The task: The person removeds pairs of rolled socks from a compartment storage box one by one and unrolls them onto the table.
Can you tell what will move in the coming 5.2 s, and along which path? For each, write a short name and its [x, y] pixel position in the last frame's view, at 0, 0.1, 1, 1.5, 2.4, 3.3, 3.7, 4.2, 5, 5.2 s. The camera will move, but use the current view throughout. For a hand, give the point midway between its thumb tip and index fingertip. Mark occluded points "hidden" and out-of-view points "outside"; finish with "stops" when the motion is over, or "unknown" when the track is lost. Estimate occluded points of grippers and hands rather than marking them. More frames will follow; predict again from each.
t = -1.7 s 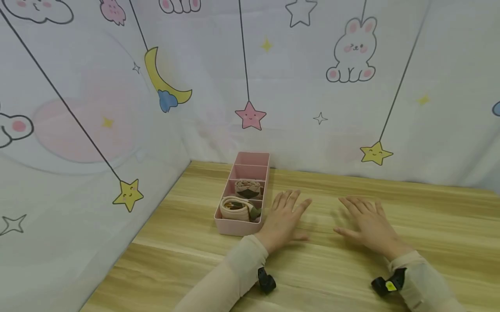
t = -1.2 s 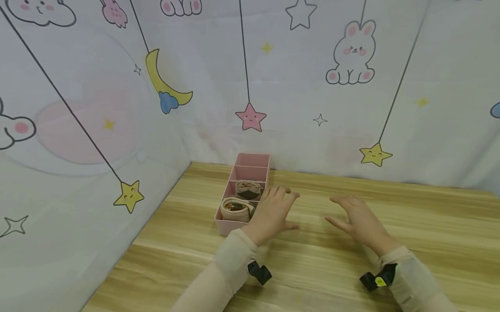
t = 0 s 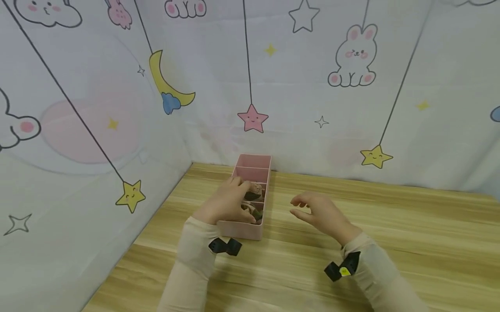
beige striped sock with green toe: [248, 213] [248, 213] [237, 208] [237, 208] [236, 207] [249, 197] [264, 197] [280, 204] [286, 229] [288, 229]
left hand: [251, 205] [246, 204] [225, 212] [228, 210] [228, 207] [228, 209] [235, 204] [250, 200] [265, 209] [269, 212]
right hand: [286, 208] [281, 207] [243, 207] [236, 210] [238, 206] [251, 193] [266, 191] [283, 196] [288, 218] [290, 219]

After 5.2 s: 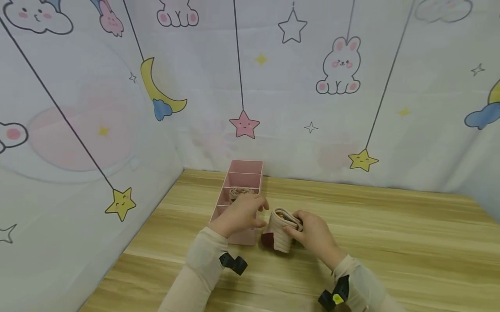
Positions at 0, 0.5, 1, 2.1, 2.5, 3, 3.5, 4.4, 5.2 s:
beige striped sock with green toe: [282, 230] [289, 228] [298, 227] [302, 229] [299, 229] [295, 232] [289, 239] stops
left hand: [262, 216] [276, 229] [287, 234] [288, 230] [284, 229] [277, 225] [272, 228] [269, 229] [280, 249]
right hand: [283, 222] [291, 220] [299, 220] [296, 221] [295, 222] [291, 226] [285, 231] [283, 233] [283, 221]

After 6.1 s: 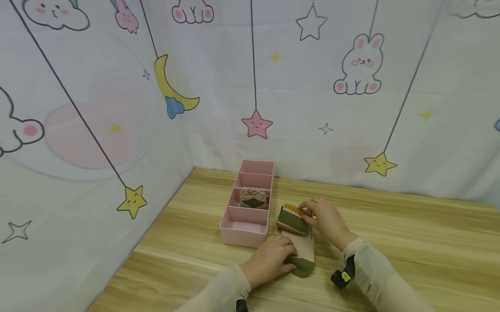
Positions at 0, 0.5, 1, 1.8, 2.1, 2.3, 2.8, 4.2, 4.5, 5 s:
beige striped sock with green toe: [298, 241] [299, 241] [298, 241] [297, 239] [297, 237] [296, 235] [296, 234] [296, 232] stops
right hand: [295, 212] [296, 214] [293, 221] [295, 212] [296, 209] [296, 206] [296, 201] [293, 200] [296, 199] [299, 193]

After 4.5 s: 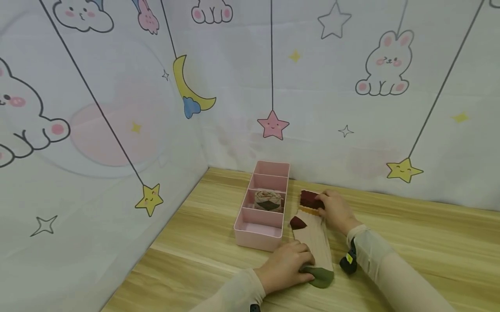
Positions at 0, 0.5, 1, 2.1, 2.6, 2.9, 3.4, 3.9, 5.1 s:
beige striped sock with green toe: [312, 236] [313, 233] [313, 229] [319, 226] [320, 226] [321, 227] [322, 229] [324, 229] [366, 235]
right hand: [311, 203] [315, 197] [316, 189] [317, 183] [322, 183] [318, 185] [314, 186] [312, 184] [336, 174]

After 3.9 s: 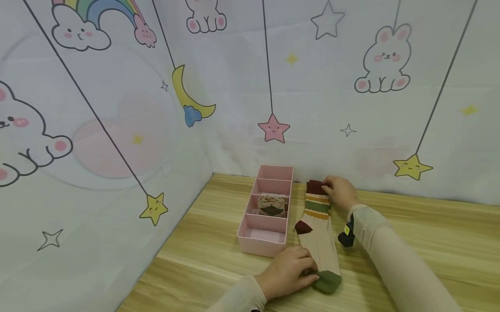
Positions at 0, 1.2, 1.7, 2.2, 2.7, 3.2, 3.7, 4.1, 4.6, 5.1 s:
beige striped sock with green toe: [316, 236] [342, 233] [351, 235] [350, 237] [349, 239] [349, 241] [351, 211] stops
left hand: [312, 272] [338, 269] [351, 277] [347, 279] [348, 282] [343, 274] [326, 261] [306, 250] [287, 236] [267, 229]
right hand: [316, 185] [340, 174] [350, 179] [350, 185] [348, 188] [352, 187] [347, 184] [328, 186] [305, 190] [287, 192]

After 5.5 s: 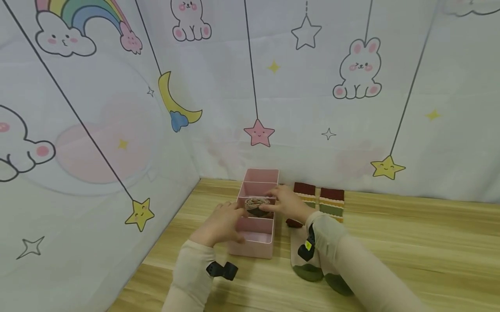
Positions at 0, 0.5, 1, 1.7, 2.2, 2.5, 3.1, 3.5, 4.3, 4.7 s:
rolled tan socks with orange and green pattern: [257, 207] [257, 206] [255, 207] [256, 206] [255, 201] [257, 197] [270, 192] [284, 197] [312, 214] [327, 222]
left hand: [242, 228] [239, 227] [239, 227] [239, 227] [239, 227] [238, 227] [246, 225] [257, 219] [278, 219] [292, 229]
right hand: [258, 201] [253, 205] [252, 207] [252, 206] [252, 200] [254, 193] [264, 187] [278, 192] [307, 208] [322, 216]

